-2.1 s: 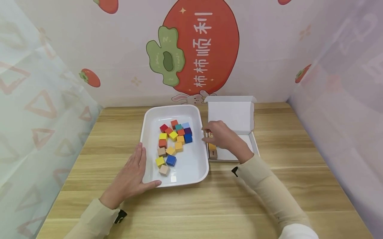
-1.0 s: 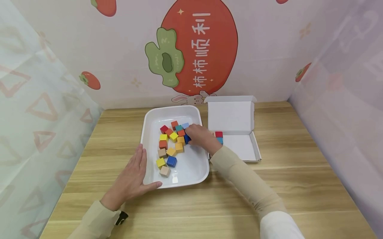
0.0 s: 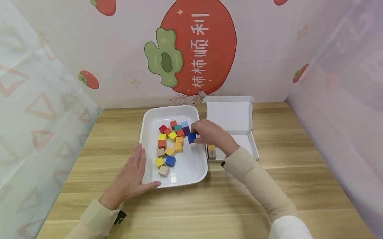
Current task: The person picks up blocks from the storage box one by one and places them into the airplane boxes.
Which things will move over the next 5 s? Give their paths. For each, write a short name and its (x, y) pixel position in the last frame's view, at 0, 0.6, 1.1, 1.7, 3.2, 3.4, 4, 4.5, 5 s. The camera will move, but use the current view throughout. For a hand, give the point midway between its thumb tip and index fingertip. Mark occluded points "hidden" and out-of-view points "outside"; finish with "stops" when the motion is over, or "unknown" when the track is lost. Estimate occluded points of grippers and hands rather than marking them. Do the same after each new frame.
dark blue block: (192, 138) (217, 140) (219, 144) stops
dark blue block: (170, 161) (170, 161) (170, 161) (170, 161) (170, 161) (170, 160) (171, 159) (191, 150) (216, 146)
right hand: (193, 140) (219, 142) (221, 147) (221, 150) (172, 162) (170, 163) (171, 163) (191, 154) (218, 150)

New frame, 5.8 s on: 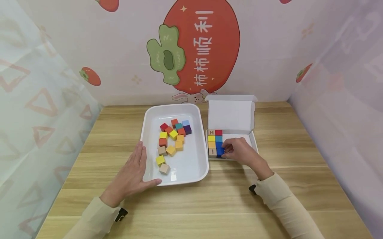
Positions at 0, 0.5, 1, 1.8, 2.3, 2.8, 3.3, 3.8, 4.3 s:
purple block: (187, 129) (187, 129) (187, 129) (186, 130) (185, 128) (186, 125) (203, 124) (226, 130) (227, 133)
right hand: (223, 154) (222, 154) (205, 136) (186, 126) (185, 127) (186, 122) (202, 127) (227, 131) (229, 134)

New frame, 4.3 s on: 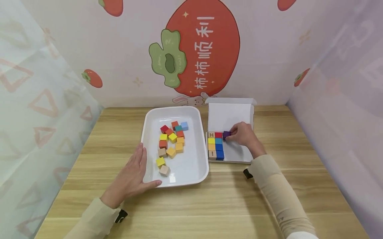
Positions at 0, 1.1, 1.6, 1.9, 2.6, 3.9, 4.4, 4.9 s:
light orange block: (179, 148) (179, 148) (179, 148) (179, 148) (179, 147) (214, 137) (228, 140) (225, 141)
right hand: (228, 136) (227, 135) (209, 133) (192, 144) (179, 150) (215, 140) (229, 142) (227, 144)

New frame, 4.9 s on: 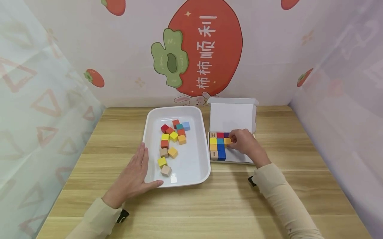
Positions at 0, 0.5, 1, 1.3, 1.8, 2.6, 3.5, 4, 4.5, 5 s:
light blue block: (186, 126) (186, 126) (186, 126) (186, 126) (185, 125) (187, 122) (228, 137) (229, 146) stops
right hand: (229, 144) (225, 139) (199, 125) (187, 120) (185, 125) (188, 120) (229, 139) (230, 149) (230, 151) (214, 135)

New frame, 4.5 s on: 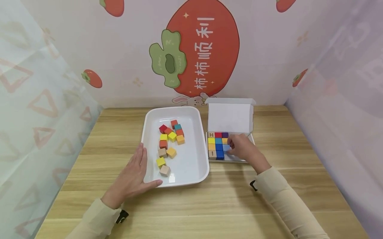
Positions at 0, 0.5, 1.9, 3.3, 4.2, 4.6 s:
light orange block: (180, 139) (180, 139) (179, 140) (229, 147) (227, 155) (227, 156)
right hand: (228, 150) (212, 134) (180, 140) (232, 150) (231, 156) (227, 150)

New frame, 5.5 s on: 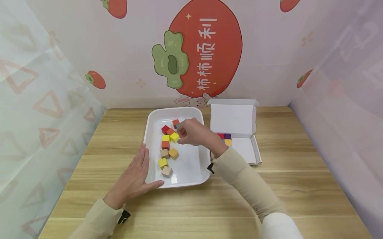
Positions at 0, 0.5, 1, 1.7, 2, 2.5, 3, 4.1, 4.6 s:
light orange block: (174, 153) (174, 153) (173, 153) (194, 138) (214, 135) (236, 135) (234, 138) (233, 140) hidden
right hand: (177, 141) (172, 152) (173, 155) (194, 139) (214, 138) (237, 137) (235, 139) (221, 127) (192, 123)

